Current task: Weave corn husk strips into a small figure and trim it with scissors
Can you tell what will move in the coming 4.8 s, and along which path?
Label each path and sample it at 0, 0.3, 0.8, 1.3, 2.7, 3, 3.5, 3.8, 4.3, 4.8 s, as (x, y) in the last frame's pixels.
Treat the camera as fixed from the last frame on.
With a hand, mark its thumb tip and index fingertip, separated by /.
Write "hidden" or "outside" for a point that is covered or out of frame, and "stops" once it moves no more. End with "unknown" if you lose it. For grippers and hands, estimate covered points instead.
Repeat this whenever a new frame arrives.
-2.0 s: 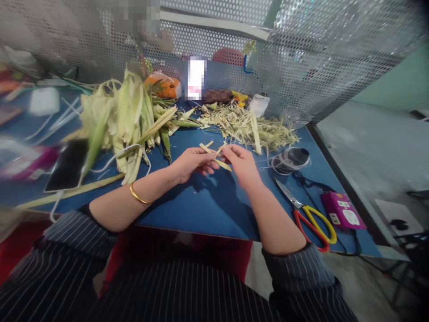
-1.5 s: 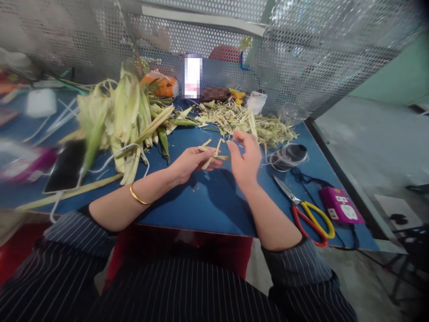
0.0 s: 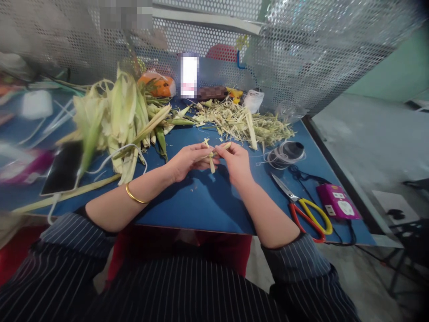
small cross-shaped woven husk figure: (210, 157) (211, 156) (212, 163) (190, 149) (188, 137) stops
wide pale corn husk strip: (251, 129) (251, 129) (251, 129) (252, 127) (242, 119) (232, 121) (196, 140) (189, 134) (199, 144) (200, 146)
left hand: (214, 150)/(217, 152) (213, 155)/(214, 154) (213, 162)/(217, 163) (192, 137)/(196, 138) (185, 135)/(187, 135) (182, 128)/(181, 125) (201, 137)/(198, 143) (191, 131)/(190, 136) (205, 144)/(202, 149) (198, 132)/(196, 143)
right hand: (216, 147)/(219, 149) (216, 148)/(218, 151) (221, 143)/(219, 150) (253, 144)/(251, 145) (250, 134)/(250, 131) (242, 135)/(242, 132) (213, 151)/(208, 147) (214, 152)/(214, 149) (226, 142)/(225, 137) (205, 156)/(207, 160)

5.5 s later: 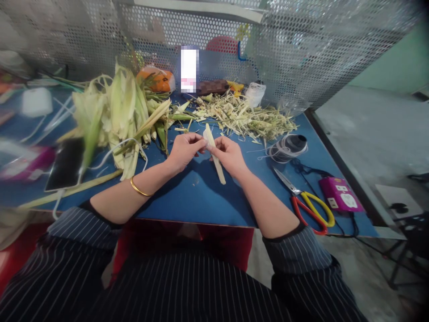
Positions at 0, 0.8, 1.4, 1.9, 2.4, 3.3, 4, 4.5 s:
wide pale corn husk strip: (214, 152) (214, 139) (209, 155) (212, 141) (208, 150) (205, 147) (206, 146) (202, 138)
scissors with red and yellow handles: (302, 199) (302, 199) (302, 199) (302, 199) (302, 199) (299, 197) (296, 193) (234, 170)
left hand: (208, 142)/(205, 147) (202, 138)/(202, 141) (207, 144)/(207, 147) (196, 137)/(197, 141) (207, 144)/(204, 150) (205, 141)/(199, 149) (202, 141)/(200, 147) (198, 134)/(197, 140)
right hand: (207, 147)/(214, 149) (221, 140)/(223, 146) (211, 149)/(217, 152) (229, 136)/(231, 136) (211, 146)/(215, 149) (301, 192)/(300, 184) (303, 206)/(301, 181) (226, 183)/(228, 166)

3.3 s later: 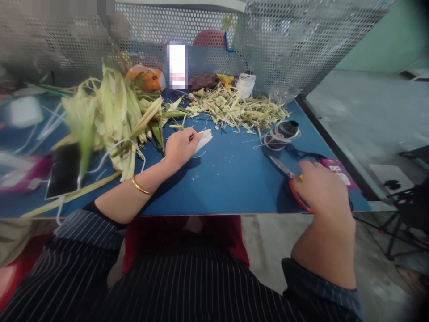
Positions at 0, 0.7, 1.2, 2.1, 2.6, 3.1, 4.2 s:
wide pale corn husk strip: (200, 141) (201, 140) (196, 132) (197, 138) (194, 142) (177, 134) (180, 138)
scissors with red and yellow handles: (295, 180) (292, 176) (230, 159) (223, 157) (224, 159) (234, 160) (228, 120)
left hand: (200, 135)/(194, 143) (197, 136)/(196, 142) (193, 129)/(192, 135) (199, 131)/(198, 141) (200, 133)/(198, 142) (181, 115)/(184, 123) (187, 121)/(189, 128)
right hand: (297, 175)/(295, 168) (300, 188)/(296, 165) (224, 173)/(225, 158) (214, 163)/(219, 156) (214, 164)/(219, 160) (227, 167)/(230, 167) (218, 113)/(223, 121)

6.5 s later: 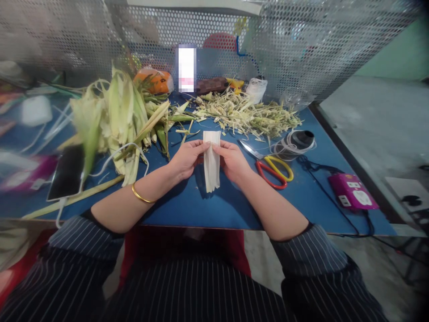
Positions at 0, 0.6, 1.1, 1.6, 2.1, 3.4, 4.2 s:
wide pale corn husk strip: (212, 160) (211, 160) (209, 157) (207, 156) (206, 152) (263, 131) (212, 137)
narrow pale corn husk strip: hidden hidden hidden hidden (214, 143) (258, 102) hidden
left hand: (212, 143)/(210, 148) (212, 143)/(209, 148) (213, 141)/(208, 147) (210, 138)/(206, 147) (207, 141)/(205, 147) (204, 132)/(204, 139) (197, 130)/(195, 138)
right hand: (210, 145)/(208, 145) (210, 145)/(209, 145) (210, 144)/(207, 145) (209, 144)/(210, 147) (214, 140)/(217, 148) (263, 123)/(265, 124) (227, 137)/(228, 141)

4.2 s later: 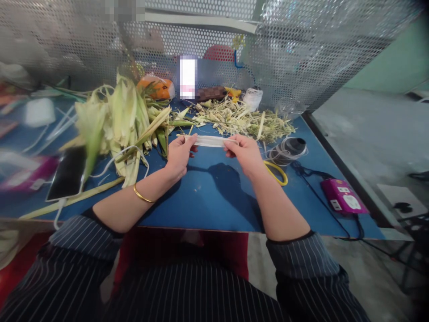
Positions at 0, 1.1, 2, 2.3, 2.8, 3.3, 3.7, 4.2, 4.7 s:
wide pale corn husk strip: (210, 141) (213, 155) (210, 154) (210, 154) (205, 148) (209, 154) (206, 155) (197, 155) (201, 159)
scissors with red and yellow handles: (268, 168) (268, 168) (260, 168) (259, 167) (249, 170) (236, 173) (240, 167) (244, 153) (255, 159)
left hand: (197, 135)/(194, 142) (215, 155)/(210, 162) (213, 154)/(210, 161) (212, 154)/(209, 161) (206, 148)/(205, 154) (213, 153)/(210, 160) (209, 152)/(208, 158) (205, 147)/(204, 150) (208, 148)/(205, 150)
right hand: (225, 142)/(226, 145) (252, 138)/(251, 135) (257, 167)/(258, 163) (270, 179)/(266, 160) (245, 181)/(246, 163) (230, 178)/(233, 166) (235, 171)/(238, 163) (242, 152)/(243, 146) (232, 151)/(234, 145)

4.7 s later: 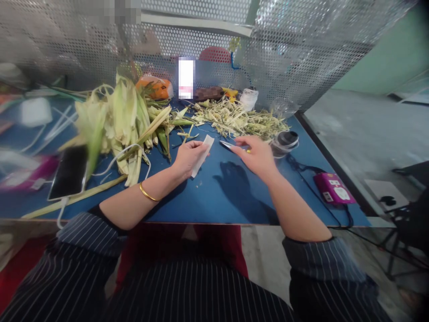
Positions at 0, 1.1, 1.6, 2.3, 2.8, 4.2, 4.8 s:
wide pale corn husk strip: (202, 156) (217, 157) (204, 134) (209, 129) (210, 128) (211, 129) (207, 130)
left hand: (209, 146)/(205, 147) (220, 162)/(220, 167) (210, 143)/(212, 146) (210, 146)/(211, 146) (212, 145)/(212, 147) (215, 146)/(211, 151) (212, 147)/(209, 149)
right hand: (231, 147)/(233, 142) (223, 137)/(225, 143) (221, 142)/(218, 141) (212, 149)/(210, 151) (213, 146)/(216, 149) (213, 149)/(219, 147) (214, 147)/(211, 148)

